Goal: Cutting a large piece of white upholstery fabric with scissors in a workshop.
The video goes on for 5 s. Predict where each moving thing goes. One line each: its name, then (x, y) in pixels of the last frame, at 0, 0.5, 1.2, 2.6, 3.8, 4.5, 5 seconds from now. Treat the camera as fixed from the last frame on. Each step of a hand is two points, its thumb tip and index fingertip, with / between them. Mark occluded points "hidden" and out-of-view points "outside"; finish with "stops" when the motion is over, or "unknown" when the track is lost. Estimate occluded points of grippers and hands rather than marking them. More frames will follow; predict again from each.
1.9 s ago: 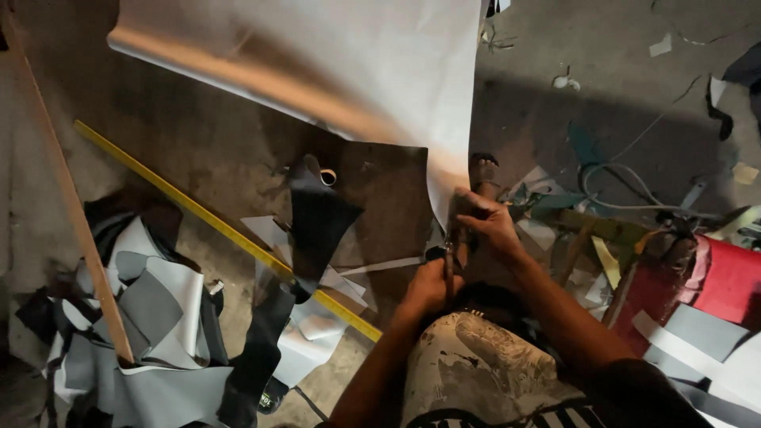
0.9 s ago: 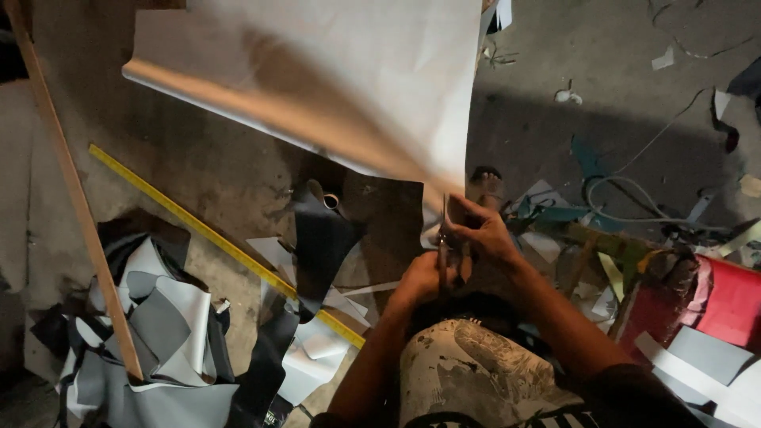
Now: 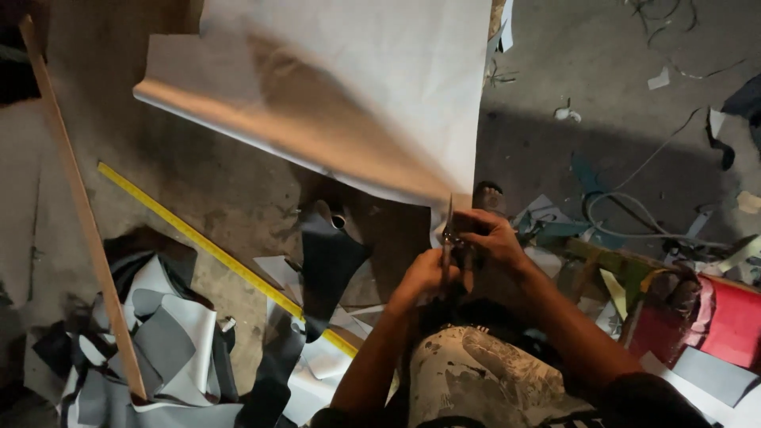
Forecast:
large metal scissors: (448, 238) (449, 214) (453, 192) (461, 137) (472, 118) (475, 85) (481, 46)
white upholstery fabric piece: (339, 86) (340, 66) (341, 45) (346, 3) outside outside outside
left hand: (463, 272)/(456, 273) (469, 248)/(461, 254) (466, 223)/(465, 229) (475, 169)/(471, 173) (490, 145)/(480, 153) (499, 110)/(483, 126) (502, 79)/(487, 93)
right hand: (454, 239)/(456, 214) (465, 243)/(461, 234) (472, 254)/(462, 246) (507, 241)/(504, 245) (486, 110)/(489, 123) (492, 103)/(501, 118) (500, 105)/(505, 118)

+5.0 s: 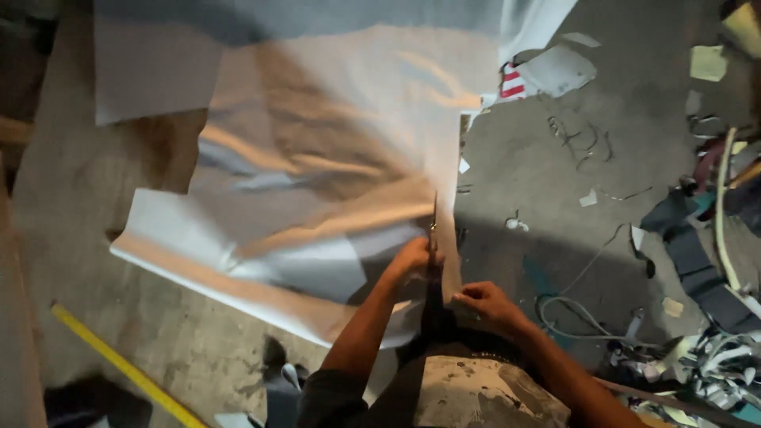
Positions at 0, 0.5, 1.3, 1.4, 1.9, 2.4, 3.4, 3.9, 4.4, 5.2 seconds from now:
large metal scissors: (433, 231) (437, 207) (442, 176) (443, 167) (447, 154) (449, 151) (291, 197) hidden hidden (415, 176)
white upholstery fabric piece: (315, 166) (317, 160) (322, 153) (325, 149) (332, 137) (325, 150) (300, 148) (234, 217) (244, 225) (305, 242)
left hand: (452, 265)/(441, 268) (457, 241)/(446, 248) (448, 198)/(447, 204) (449, 195)/(448, 200) (453, 177)/(454, 183) (463, 175)/(457, 167) (285, 183)/(278, 190) unknown
right hand: (450, 299)/(456, 308) (462, 299)/(464, 306) (475, 294)/(471, 303) (474, 296)/(477, 305) (482, 288)/(483, 300) (488, 281)/(493, 274) (402, 103)/(391, 68) (313, 186)/(282, 166) (377, 139)/(360, 107) (388, 148)/(394, 144)

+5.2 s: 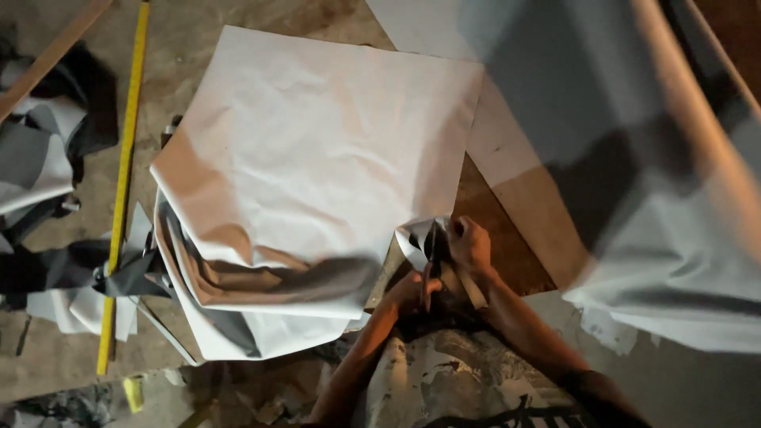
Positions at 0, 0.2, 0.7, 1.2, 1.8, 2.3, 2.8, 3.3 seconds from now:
large metal scissors: (428, 264) (425, 261) (430, 231) (440, 219) (451, 193) (456, 176) (464, 164) (458, 154)
white upholstery fabric piece: (315, 190) (311, 187) (304, 172) (314, 162) (322, 161) (327, 150) (338, 142) (338, 134)
left hand: (445, 287)/(430, 298) (440, 276)/(427, 286) (434, 250)/(434, 257) (449, 241)/(438, 248) (462, 216)/(448, 224) (462, 201)/(447, 213) (469, 186)/(452, 195) (458, 175)/(451, 174)
right hand: (446, 223)/(453, 226) (447, 224)/(456, 222) (441, 223)/(444, 211) (451, 213)/(463, 196) (460, 215)/(470, 196) (467, 163)/(474, 134) (477, 164)/(486, 135) (478, 128)/(483, 106)

